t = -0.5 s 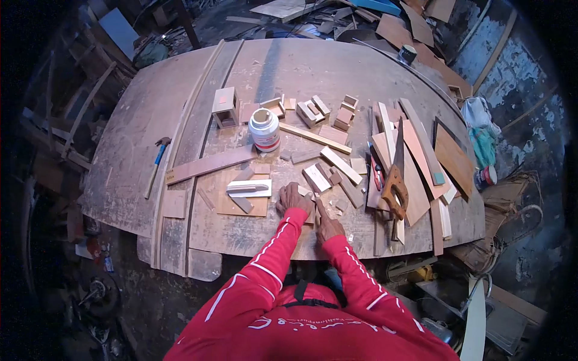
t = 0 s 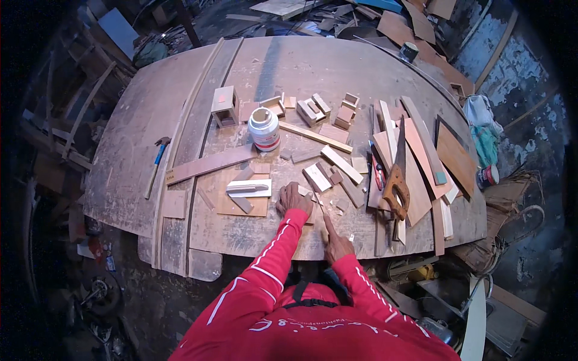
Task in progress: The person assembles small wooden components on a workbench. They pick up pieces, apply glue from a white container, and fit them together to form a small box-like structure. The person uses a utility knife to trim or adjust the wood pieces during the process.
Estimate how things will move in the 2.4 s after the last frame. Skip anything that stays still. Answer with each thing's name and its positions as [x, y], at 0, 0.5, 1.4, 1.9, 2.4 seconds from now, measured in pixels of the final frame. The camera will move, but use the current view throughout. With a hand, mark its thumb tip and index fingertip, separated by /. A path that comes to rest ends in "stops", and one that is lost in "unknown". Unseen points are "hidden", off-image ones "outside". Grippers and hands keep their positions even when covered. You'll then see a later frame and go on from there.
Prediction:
wooden-handled knife: [321, 207] [318, 198] [313, 195] [323, 198] [321, 201]
right hand: [328, 239]/[329, 213] [323, 230]/[323, 203] [321, 230]/[319, 205] [328, 230]/[328, 204] [328, 239]/[329, 208]

